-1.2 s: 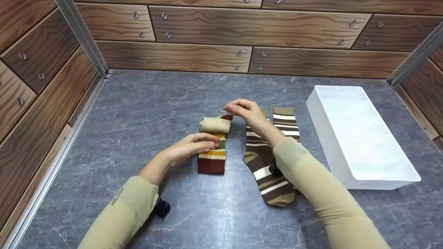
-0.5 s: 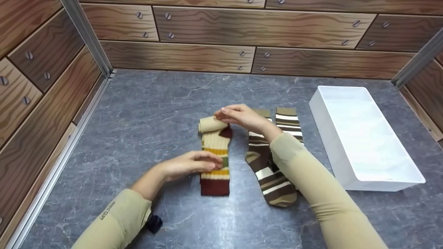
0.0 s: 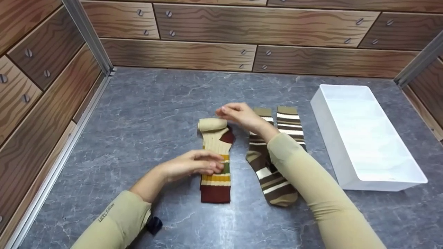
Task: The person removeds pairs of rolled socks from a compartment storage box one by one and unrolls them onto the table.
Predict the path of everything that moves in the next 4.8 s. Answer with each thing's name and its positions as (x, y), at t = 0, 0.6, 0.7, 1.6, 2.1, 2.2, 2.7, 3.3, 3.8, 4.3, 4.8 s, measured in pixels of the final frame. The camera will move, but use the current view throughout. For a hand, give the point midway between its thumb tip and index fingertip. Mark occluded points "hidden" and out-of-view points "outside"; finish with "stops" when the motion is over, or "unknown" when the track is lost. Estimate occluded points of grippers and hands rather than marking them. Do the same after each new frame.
beige sock with maroon cuff and green toe: (216, 154) (216, 153) (216, 155) (217, 170) (198, 156) (193, 152) (190, 139) (207, 139) (208, 146) stops
beige sock with maroon cuff and green toe: hidden hidden hidden hidden hidden (199, 162) (195, 156) (205, 157) (207, 162) (211, 163) (220, 179)
left hand: (226, 164) (231, 164) (230, 170) (235, 187) (201, 162) (192, 153) (183, 121) (210, 115) (217, 131) (223, 131) (205, 128)
right hand: (227, 115) (220, 117) (221, 114) (218, 128) (229, 124) (231, 126) (225, 165) (217, 181) (227, 178) (220, 186) (235, 173)

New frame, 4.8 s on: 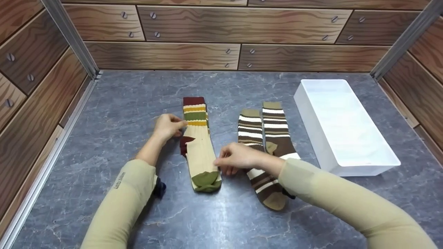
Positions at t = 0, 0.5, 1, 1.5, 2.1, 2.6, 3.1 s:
beige sock with maroon cuff and green toe: (198, 142) (206, 143) (207, 141) (204, 140) (169, 151) (170, 155) (175, 152)
left hand: (193, 126) (205, 130) (207, 125) (206, 119) (175, 132) (181, 138) (191, 144)
right hand: (224, 167) (226, 179) (231, 171) (224, 164) (192, 182) (213, 158) (220, 156)

